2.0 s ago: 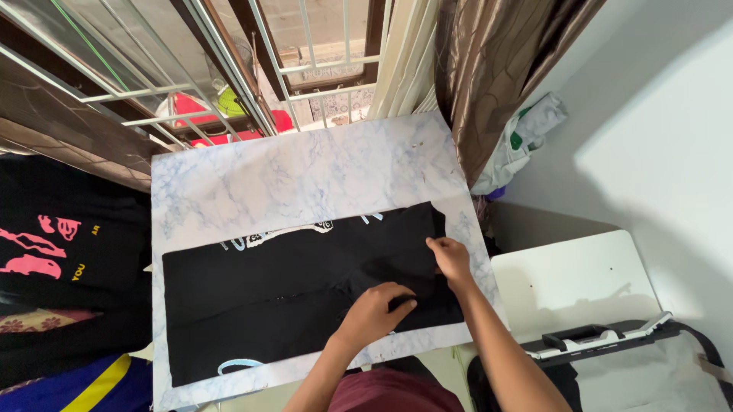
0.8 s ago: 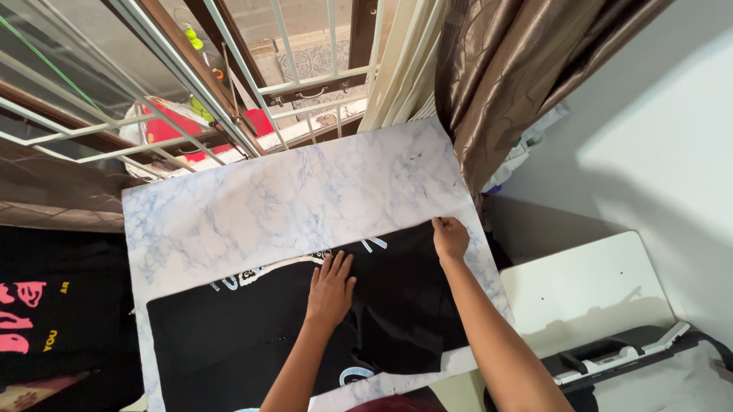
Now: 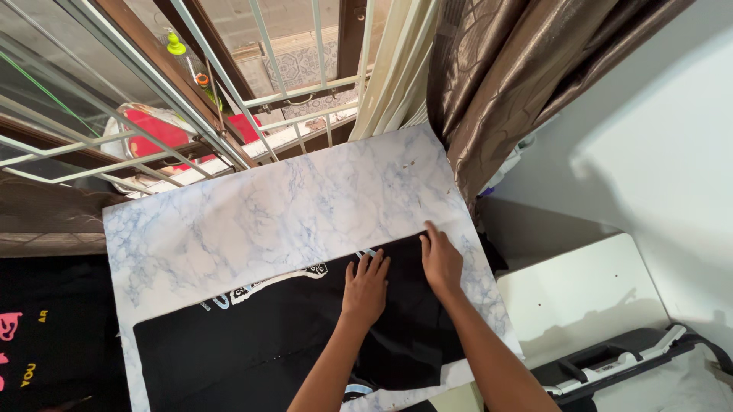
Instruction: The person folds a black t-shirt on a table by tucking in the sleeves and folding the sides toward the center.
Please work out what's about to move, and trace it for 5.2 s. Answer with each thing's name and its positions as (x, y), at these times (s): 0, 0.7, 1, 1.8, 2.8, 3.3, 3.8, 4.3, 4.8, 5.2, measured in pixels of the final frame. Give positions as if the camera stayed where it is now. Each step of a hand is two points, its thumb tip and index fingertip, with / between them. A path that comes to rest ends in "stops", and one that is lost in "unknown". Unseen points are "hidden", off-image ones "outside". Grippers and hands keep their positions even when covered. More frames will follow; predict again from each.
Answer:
black t-shirt with light blue lettering: (304, 341) (303, 344) (310, 345) (320, 352) (317, 347) (310, 350) stops
left hand: (386, 284)/(387, 257) (325, 324)/(327, 307) (351, 367)/(349, 364) (353, 373)/(355, 362) (349, 393)/(354, 374) (339, 328)/(332, 322) (337, 277)/(327, 275) (322, 289)/(318, 289) (334, 326)/(333, 320) (331, 331)/(327, 323)
right hand: (422, 237)/(428, 224) (436, 264)/(441, 247) (441, 317)/(446, 320) (446, 328)/(447, 319) (440, 393)/(428, 375) (437, 306)/(439, 299) (416, 253)/(419, 250) (431, 269)/(430, 266) (431, 309)/(433, 305) (434, 312)/(436, 307)

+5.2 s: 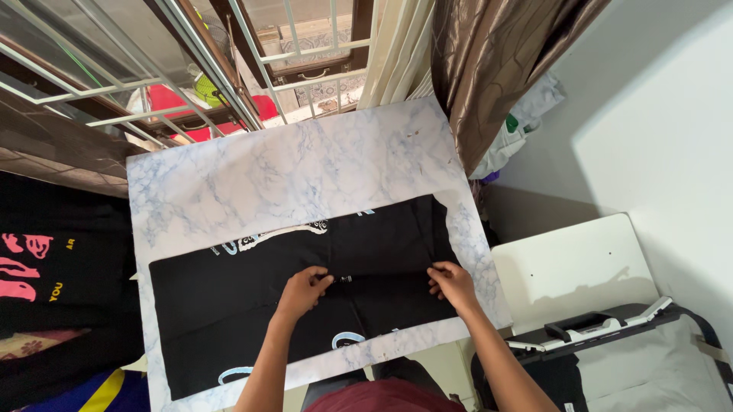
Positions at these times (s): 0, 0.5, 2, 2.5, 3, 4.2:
left hand: (331, 279)/(327, 273) (350, 261)/(343, 241) (371, 271)/(356, 233) (373, 254)/(344, 217) (377, 273)/(342, 218) (298, 256)/(269, 232)
right hand: (430, 269)/(432, 267) (409, 266)/(410, 256) (392, 290)/(386, 264) (408, 255)/(414, 229) (363, 237)/(363, 209) (375, 242)/(379, 213)

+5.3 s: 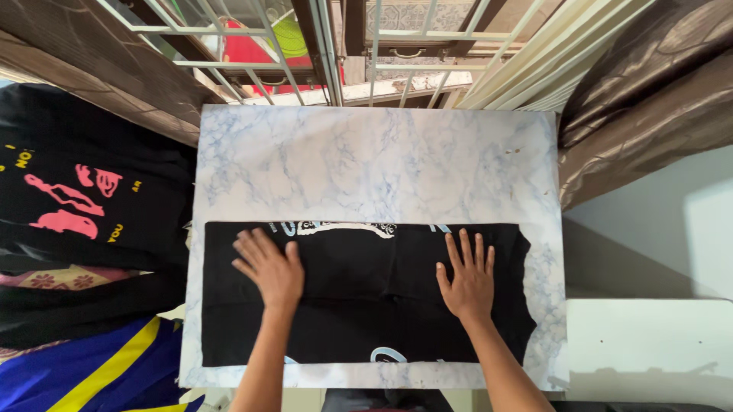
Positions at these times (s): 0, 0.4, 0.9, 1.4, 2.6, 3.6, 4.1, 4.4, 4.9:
left hand: (292, 241)/(253, 229) (419, 256)/(412, 223) (418, 258)/(411, 225) (421, 258)/(413, 225) (312, 323)/(288, 300) (252, 291)/(225, 267) (308, 285)/(305, 255) (234, 266)/(207, 240) (305, 262)/(299, 229)
right hand: (439, 264)/(450, 234) (441, 262)/(452, 232) (425, 257)/(429, 225) (498, 265)/(521, 242) (429, 306)/(444, 283) (334, 306)/(342, 271) (337, 309)/(343, 274) stops

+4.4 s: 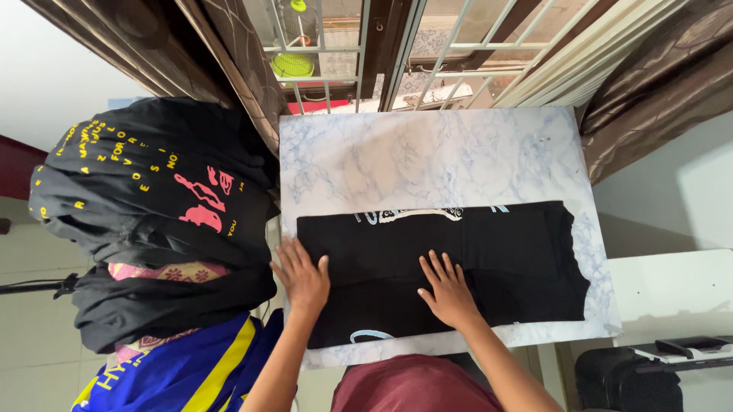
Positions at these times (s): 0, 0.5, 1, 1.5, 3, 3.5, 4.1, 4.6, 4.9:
black t-shirt with light blue lettering: (441, 271) (439, 271) (440, 274) (440, 277) (440, 271) (454, 279) (487, 278) (490, 275) (481, 271)
left hand: (327, 258)/(301, 236) (387, 251)/(379, 221) (318, 263)/(295, 245) (326, 286)/(295, 279) (306, 283)/(297, 277) (349, 285)/(332, 262) (434, 287)/(417, 254) (459, 283)/(445, 252) (461, 279)/(445, 250)
right hand: (419, 290)/(423, 257) (422, 293)/(423, 258) (423, 287)/(425, 256) (468, 269)/(480, 241) (321, 267)/(319, 264) (351, 272)/(349, 259) (442, 263)/(429, 248) (472, 257)/(456, 249) (485, 272)/(469, 274)

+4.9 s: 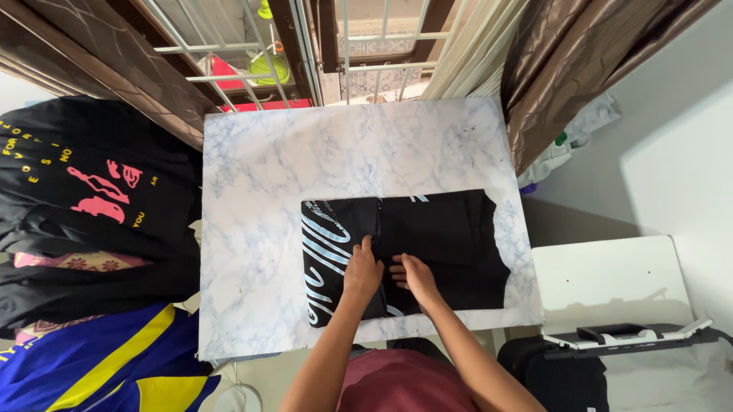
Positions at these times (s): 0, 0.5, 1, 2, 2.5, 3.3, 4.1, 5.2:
left hand: (379, 263)/(365, 235) (383, 262)/(368, 236) (309, 278)/(296, 268) (317, 328)/(314, 308) (313, 328)/(318, 309) (336, 287)/(327, 262) (330, 262)/(317, 238) (326, 223)/(311, 198)
right hand: (405, 256)/(394, 259) (411, 264)/(400, 269) (393, 280)/(397, 288) (375, 305)/(390, 300) (378, 305)/(387, 304) (366, 313)/(358, 284) (353, 274)/(357, 244) (340, 237)/(349, 221)

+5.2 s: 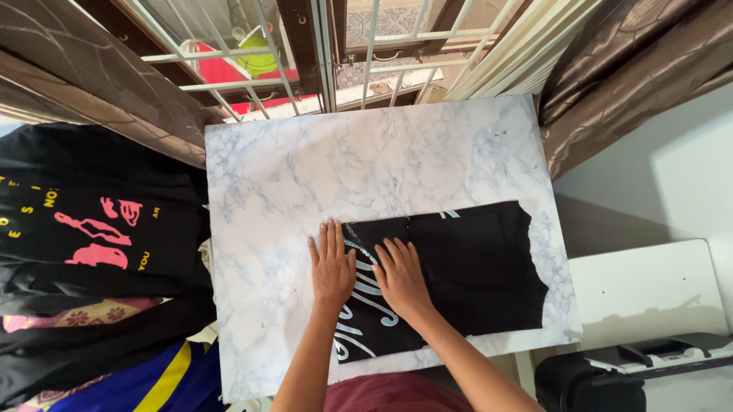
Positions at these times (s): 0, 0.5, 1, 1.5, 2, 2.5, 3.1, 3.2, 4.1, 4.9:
left hand: (354, 249)/(336, 223) (354, 251)/(335, 223) (352, 247)/(332, 223) (352, 277)/(335, 254) (358, 316)/(341, 292) (348, 371)/(335, 352) (342, 369)/(340, 357) (342, 369)/(341, 356) (365, 334)/(344, 313) (337, 289)/(327, 286)
right hand: (373, 266)/(379, 246) (348, 269)/(347, 233) (378, 247)/(387, 214) (374, 279)/(377, 248) (391, 301)/(390, 270) (406, 356)/(392, 337) (414, 353)/(395, 342) (415, 353)/(396, 342) (405, 377)/(396, 336) (440, 296)/(442, 262)

